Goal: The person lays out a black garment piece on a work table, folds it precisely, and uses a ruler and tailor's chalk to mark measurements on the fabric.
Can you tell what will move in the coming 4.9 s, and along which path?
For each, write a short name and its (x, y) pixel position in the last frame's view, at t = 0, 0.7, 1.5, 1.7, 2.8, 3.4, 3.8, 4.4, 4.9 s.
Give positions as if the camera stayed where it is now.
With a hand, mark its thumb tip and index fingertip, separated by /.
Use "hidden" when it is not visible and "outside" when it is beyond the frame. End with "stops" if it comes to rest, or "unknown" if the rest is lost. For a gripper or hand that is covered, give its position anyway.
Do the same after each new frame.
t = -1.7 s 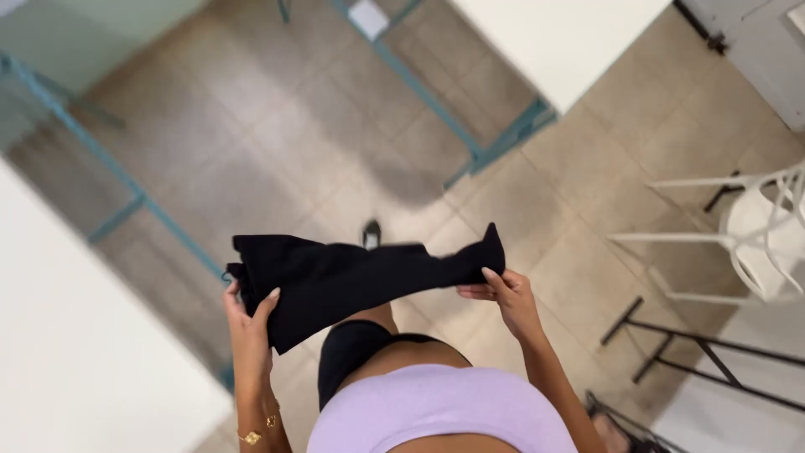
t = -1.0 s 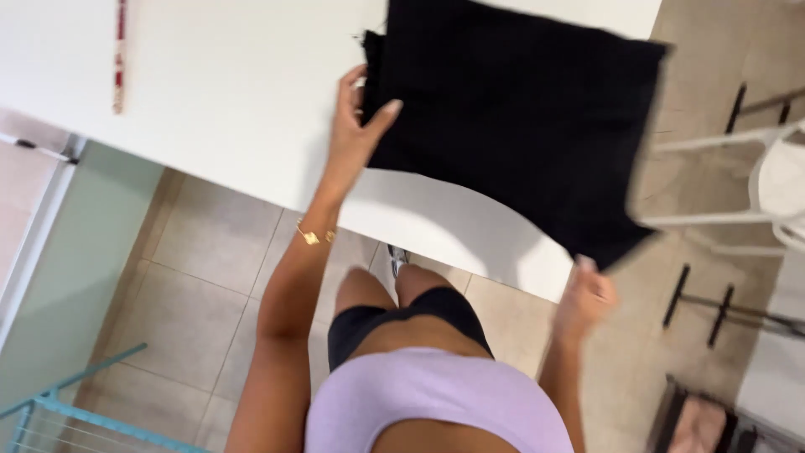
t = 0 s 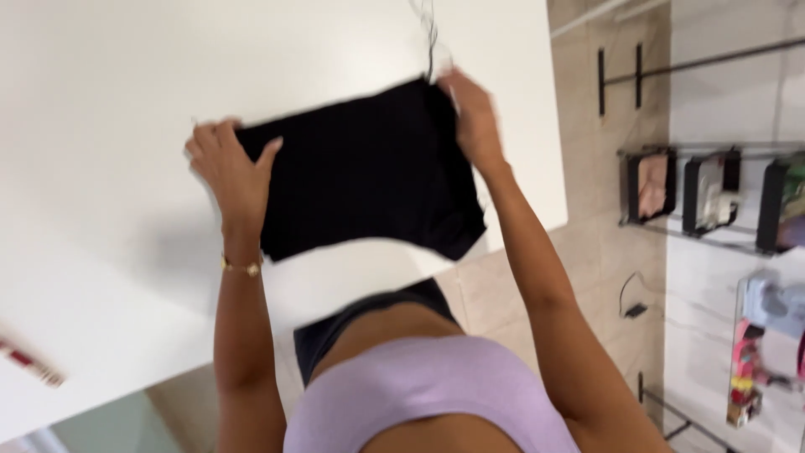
black fabric garment piece: (365, 174) (358, 161) (354, 168) (350, 167) (357, 165) (357, 188) (371, 198) (350, 189) (334, 188)
left hand: (276, 140)/(238, 125) (246, 143)/(245, 141) (294, 232)/(281, 222) (296, 235)/(288, 232) (287, 230)/(267, 213) (315, 298)/(310, 284) (268, 243)/(259, 244) (247, 244)/(242, 243) (230, 245)/(204, 248)
right hand: (444, 99)/(443, 78) (428, 95)/(436, 77) (487, 137)/(492, 141) (484, 139)/(491, 130) (506, 109)/(511, 110) (532, 175)/(534, 175) (491, 104)/(493, 109) (379, 71)/(399, 89) (411, 62)/(408, 47)

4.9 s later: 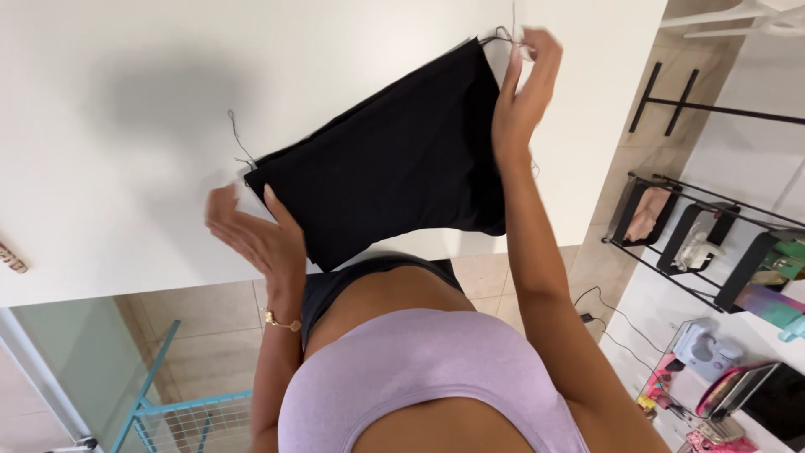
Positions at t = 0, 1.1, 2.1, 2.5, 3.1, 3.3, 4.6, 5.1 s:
black fabric garment piece: (392, 164) (409, 151) (440, 150) (454, 145) (455, 153) (451, 154) (458, 155) (460, 156)
left hand: (260, 189)/(233, 186) (451, 133)/(462, 95) (438, 69)/(436, 71) (442, 64)/(441, 59) (441, 65)/(447, 37) (449, 58)/(449, 45) (472, 57)/(464, 60) (472, 57)/(465, 57)
right hand: (523, 51)/(524, 32) (504, 206)/(515, 199) (529, 179)/(548, 158) (514, 194)/(525, 203) (537, 190)/(547, 212) (536, 199)/(534, 213) (492, 226)/(522, 214) (519, 227)/(524, 232)

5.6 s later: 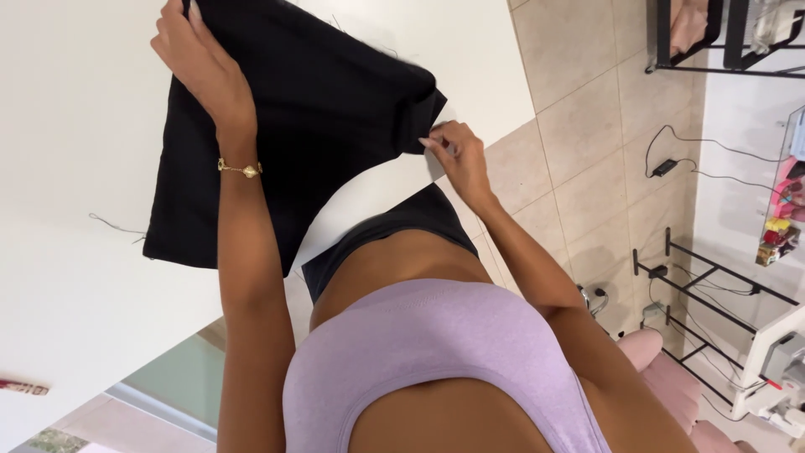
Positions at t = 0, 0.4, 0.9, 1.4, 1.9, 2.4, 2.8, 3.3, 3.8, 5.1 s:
black fabric garment piece: (283, 121) (278, 115) (277, 113) (277, 116) (280, 132) (275, 151) (189, 69) (218, 94) (228, 109) (246, 118)
left hand: (186, 12)/(196, 2) (195, 0)/outside outside (204, 9)/outside (307, 132)/(282, 94) (195, 180)/(139, 177) (79, 205)/(44, 209) (179, 230)/(179, 228) (263, 137)/(229, 102) (278, 49)/(259, 15)
right hand: (423, 140)/(429, 142) (378, 115)/(385, 72) (421, 123)/(430, 116) (410, 111)/(427, 105) (236, 121)/(203, 78) (241, 64)/(196, 5) outside (429, 50)/(427, 57) (340, 101)/(315, 66) outside

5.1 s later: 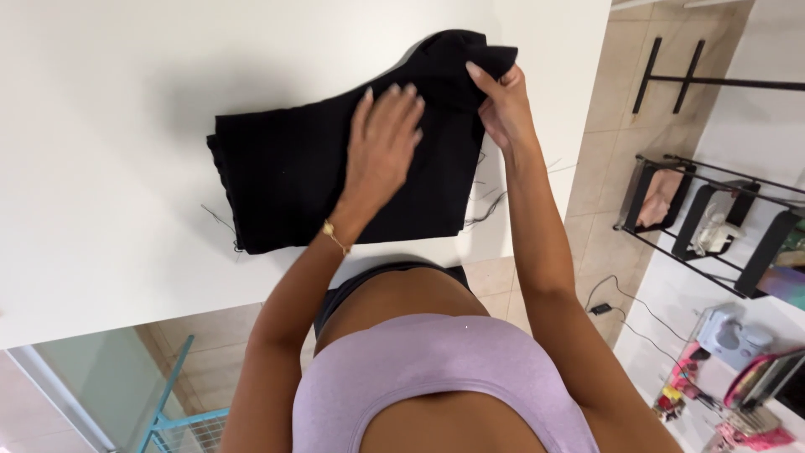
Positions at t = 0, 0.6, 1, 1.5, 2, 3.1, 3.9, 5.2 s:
black fabric garment piece: (358, 164) (364, 170) (369, 167) (373, 163) (370, 167) (377, 160) (368, 167) (377, 153)
left hand: (417, 129)/(418, 102) (414, 116)/(423, 103) (412, 108)/(413, 104) (394, 76)/(400, 81) (401, 81)/(404, 82) (414, 125)/(405, 82) (419, 135)/(430, 98) (437, 108)/(451, 75)
right hand: (468, 68)/(466, 55) (455, 166)/(453, 156) (434, 110)/(447, 121) (417, 144)/(407, 111) (421, 113)/(419, 100) (430, 63)/(454, 80) (415, 55)/(474, 59) (523, 66)/(520, 69)

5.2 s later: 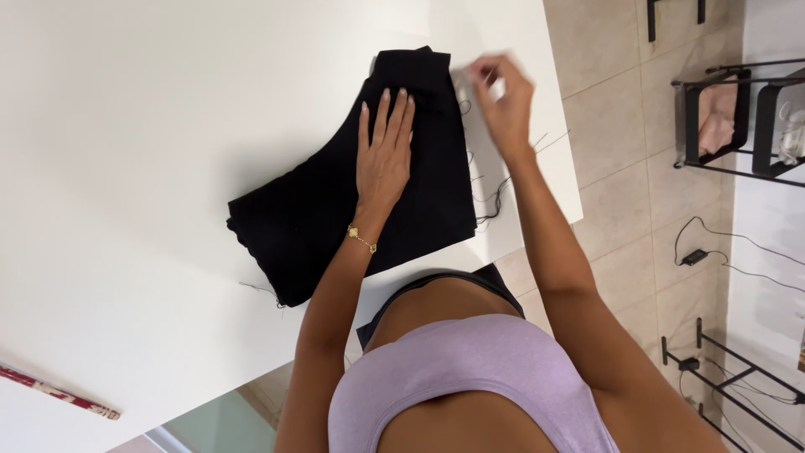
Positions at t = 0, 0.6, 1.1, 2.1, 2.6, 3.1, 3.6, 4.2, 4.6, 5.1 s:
black fabric garment piece: (367, 189) (370, 188) (367, 189) (364, 198) (369, 190) (374, 186) (371, 185) (366, 201) (368, 204) (317, 171)
left hand: (409, 129)/(410, 96) (415, 131)/(411, 94) (411, 134)/(415, 96) (342, 207)/(314, 180) (403, 158)/(415, 128) (425, 107)/(431, 72) (331, 293)/(330, 266) (327, 285)/(319, 266) (295, 262)/(297, 258) (163, 186)/(112, 155)
right hand: (468, 66)/(468, 69) (424, 55)/(434, 70) (417, 44)/(433, 76) (353, 157)/(352, 113) (409, 203)/(406, 169) (400, 222)/(403, 184) (448, 249)/(437, 243) (448, 240)/(442, 233) (440, 251)/(437, 218) unknown

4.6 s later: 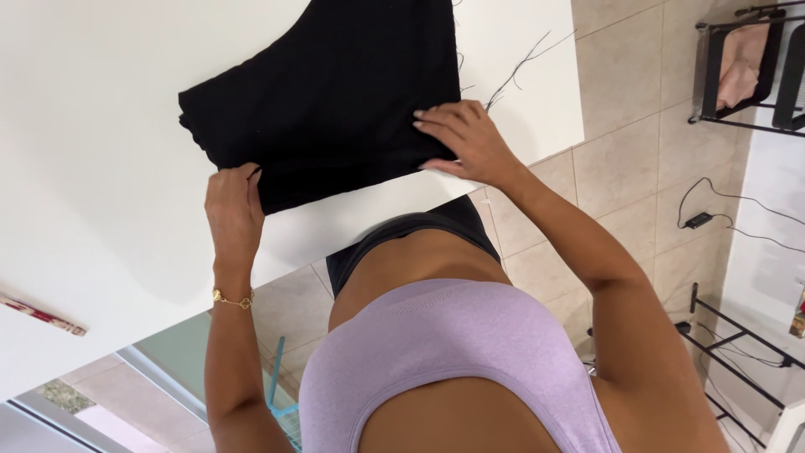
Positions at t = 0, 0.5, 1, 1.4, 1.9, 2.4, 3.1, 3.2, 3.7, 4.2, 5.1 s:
black fabric garment piece: (337, 108) (251, 22) hidden outside (311, 32) (337, 65) (347, 67) (346, 77) (347, 80) (351, 78) (346, 73)
left hand: (256, 173)/(259, 169) (36, 1)/outside outside (311, 180)/(332, 163) outside outside outside outside outside outside outside

